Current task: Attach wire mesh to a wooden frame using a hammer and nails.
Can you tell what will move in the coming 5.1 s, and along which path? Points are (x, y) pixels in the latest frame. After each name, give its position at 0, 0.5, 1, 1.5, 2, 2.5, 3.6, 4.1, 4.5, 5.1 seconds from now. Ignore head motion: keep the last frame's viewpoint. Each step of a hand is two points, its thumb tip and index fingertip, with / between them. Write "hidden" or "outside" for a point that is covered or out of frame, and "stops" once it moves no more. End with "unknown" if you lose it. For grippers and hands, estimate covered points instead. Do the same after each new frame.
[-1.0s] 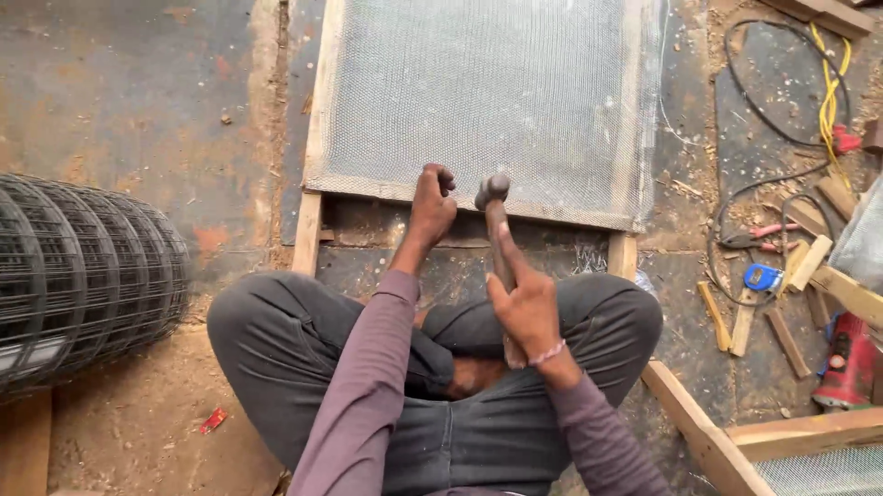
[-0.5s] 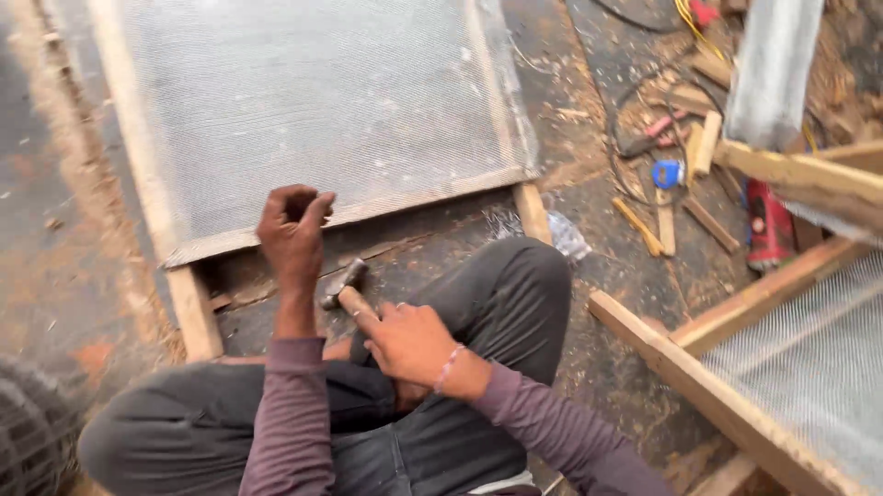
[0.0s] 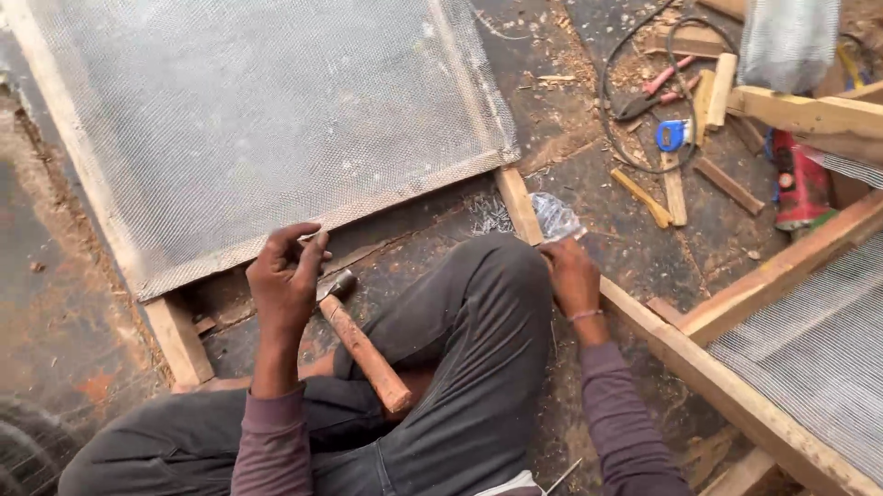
ball-peen hammer with wooden handle: (359, 342) (359, 342) (359, 342) (359, 342) (359, 342) (359, 342) (359, 342) (359, 342) (382, 415) (285, 334)
small metal nail: (309, 244) (286, 292) (291, 288) (299, 291) (303, 291) hidden (292, 435) (259, 444) (312, 327) (366, 207)
left hand: (318, 240)/(313, 229) (303, 288)/(297, 276) (309, 286)/(303, 275) (315, 290)/(310, 278) (317, 293)/(312, 281) (367, 296)/(363, 281) (284, 441)/(282, 430) (258, 445)/(251, 429) (309, 269)/(301, 261) (373, 203)/(377, 201)
right hand: (540, 254)/(542, 247) (481, 215)/(486, 201) (485, 207)/(494, 200) (477, 220)/(482, 214) (478, 223)/(483, 212) (513, 213)/(511, 212) outside (305, 438)/(321, 413) (309, 393)/(317, 350) (306, 378)/(306, 359)

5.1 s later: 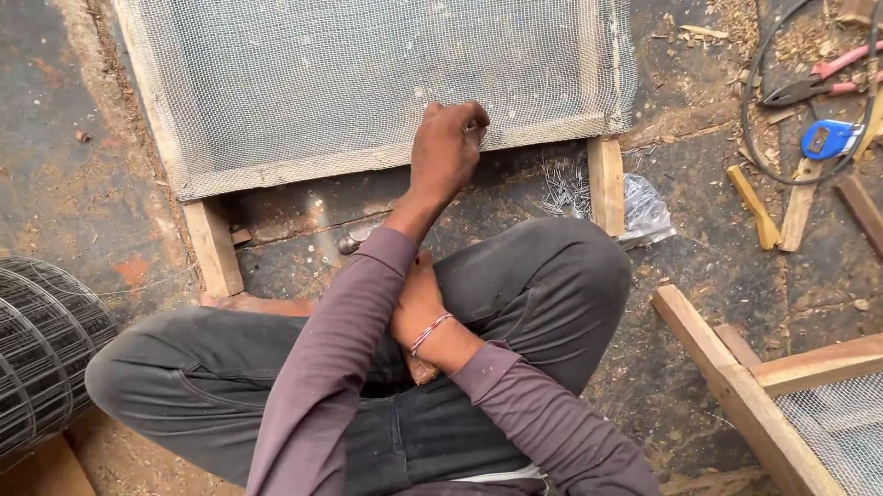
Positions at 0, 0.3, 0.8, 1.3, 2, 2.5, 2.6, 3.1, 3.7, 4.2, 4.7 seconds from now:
ball-peen hammer with wooden handle: (356, 242) (355, 243) (357, 243) (358, 245) (364, 244) (427, 262) (441, 266) (527, 290) (562, 160) stops
left hand: (481, 127)/(485, 125) (479, 126)/(481, 127) (480, 129)/(479, 125) (489, 133)/(487, 131) (487, 139)/(485, 136) (494, 150)/(489, 153) (498, 147)/(491, 147) (497, 140)/(486, 139) (502, 159)/(493, 156) (487, 136)/(483, 126) (487, 133)/(486, 126)
right hand: (370, 291)/(373, 273) (370, 295)/(376, 275) (370, 295)/(373, 277) (369, 288)/(370, 258) (378, 297)/(382, 276) (414, 323)/(419, 309) (430, 336)/(425, 314) (542, 347)/(556, 289) (537, 182)/(559, 117) (543, 178)/(574, 116) (543, 180)/(573, 120)

